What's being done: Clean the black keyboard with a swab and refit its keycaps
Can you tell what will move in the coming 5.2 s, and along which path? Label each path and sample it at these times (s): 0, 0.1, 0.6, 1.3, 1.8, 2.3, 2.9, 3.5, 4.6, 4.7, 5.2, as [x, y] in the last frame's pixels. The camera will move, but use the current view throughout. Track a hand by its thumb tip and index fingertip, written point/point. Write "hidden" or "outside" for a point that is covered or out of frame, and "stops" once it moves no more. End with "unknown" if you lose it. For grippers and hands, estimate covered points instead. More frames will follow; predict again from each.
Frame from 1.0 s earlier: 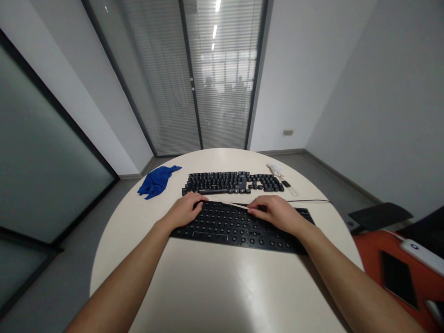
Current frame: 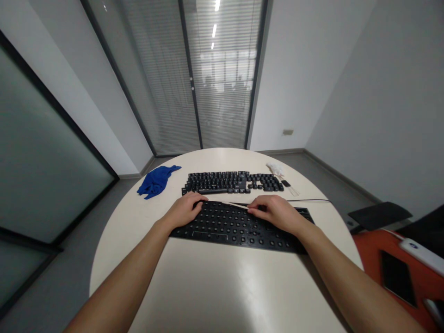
white cleaning swab: [237, 205] [237, 205] [237, 205] [236, 206] [236, 206] [234, 212] [232, 212] [232, 217] [236, 225] stops
right hand: [250, 210]/[249, 212] [250, 209]/[248, 211] [249, 210]/[249, 211] [248, 210]/[249, 212] [249, 210]/[248, 212] [247, 215]/[246, 216] [247, 216]/[245, 216] [248, 221]/[245, 220] [250, 226]/[248, 227] stops

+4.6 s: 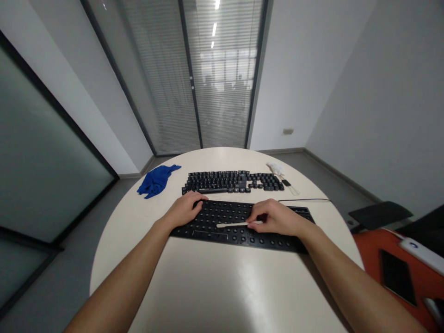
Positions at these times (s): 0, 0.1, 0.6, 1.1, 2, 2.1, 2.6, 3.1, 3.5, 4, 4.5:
white cleaning swab: [236, 225] [236, 225] [235, 224] [236, 223] [239, 216] [238, 216] [239, 215] [240, 211] [240, 210] [241, 210] [243, 205]
right hand: [250, 226]/[248, 226] [251, 227]/[248, 227] [250, 226]/[248, 227] [248, 225]/[247, 225] [252, 219]/[252, 219] [252, 219]/[252, 219] [253, 218]/[251, 218] [253, 215]/[254, 216] [253, 215]/[253, 216] [254, 216]/[255, 217] [256, 210]/[257, 212]

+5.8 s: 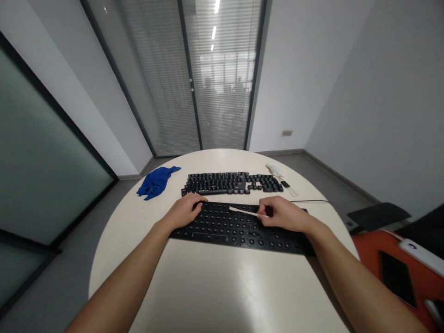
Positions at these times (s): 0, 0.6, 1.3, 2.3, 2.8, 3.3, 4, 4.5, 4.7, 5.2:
white cleaning swab: [248, 213] [248, 215] [247, 219] [244, 218] [239, 223] [238, 224] [238, 225] [239, 225] [238, 225] [242, 229]
left hand: [202, 204]/[208, 203] [202, 204]/[208, 203] [201, 204]/[208, 202] [219, 220]/[224, 206] [213, 213]/[224, 206] [212, 213]/[225, 206] [210, 213]/[224, 205] stops
right hand: [262, 219]/[263, 219] [262, 221]/[264, 220] [261, 224]/[263, 223] [259, 223]/[261, 223] [257, 229]/[256, 228] [255, 228]/[254, 228] [256, 230]/[255, 230] [255, 229]/[254, 229] [255, 227]/[253, 228] [257, 230]/[257, 232]

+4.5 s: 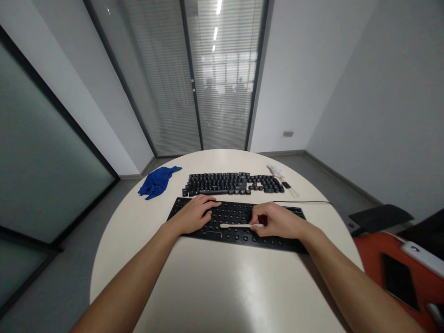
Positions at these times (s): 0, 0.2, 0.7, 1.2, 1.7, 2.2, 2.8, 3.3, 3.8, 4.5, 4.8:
white cleaning swab: [241, 226] [241, 225] [245, 229] [246, 226] [246, 219] [248, 214] [248, 210] [248, 206] [249, 210] [252, 206] [252, 206]
right hand: [257, 229]/[256, 229] [257, 228]/[255, 229] [259, 230]/[259, 232] [262, 227]/[262, 228] [260, 222]/[261, 222] [260, 217]/[263, 218] [260, 214]/[262, 215] [259, 209]/[261, 211] [261, 213]/[262, 215] [266, 212]/[266, 212] [266, 212]/[267, 213]

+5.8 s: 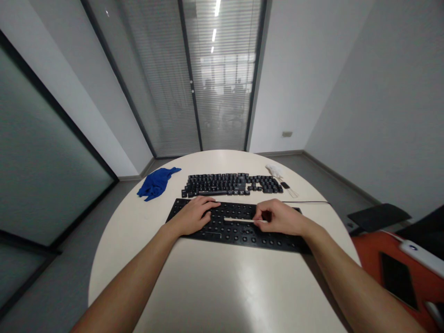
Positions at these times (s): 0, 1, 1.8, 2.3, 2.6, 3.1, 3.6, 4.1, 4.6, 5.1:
white cleaning swab: [243, 220] [238, 228] [238, 223] [239, 221] [241, 217] [244, 212] [245, 209] [246, 207] [249, 210] [248, 212]
right hand: [258, 225]/[259, 225] [256, 232]/[254, 232] [253, 227]/[252, 227] [255, 224]/[254, 225] [256, 222]/[257, 222] [257, 217]/[258, 219] [258, 214]/[259, 216] [259, 213]/[260, 215] [262, 217]/[263, 217] [261, 219]/[262, 219]

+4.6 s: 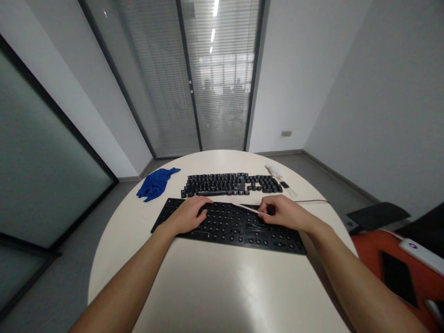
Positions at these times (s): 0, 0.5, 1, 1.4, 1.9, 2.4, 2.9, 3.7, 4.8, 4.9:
white cleaning swab: [248, 209] [247, 212] [246, 218] [244, 218] [243, 222] [240, 227] [239, 232] [237, 233] [242, 214] [242, 214]
right hand: [261, 216]/[262, 216] [260, 218]/[261, 219] [260, 224]/[260, 223] [258, 224]/[258, 223] [258, 227]/[258, 226] [256, 232]/[255, 232] [256, 236]/[255, 236] [253, 236]/[252, 236] [255, 219]/[256, 219] [254, 218]/[256, 218]

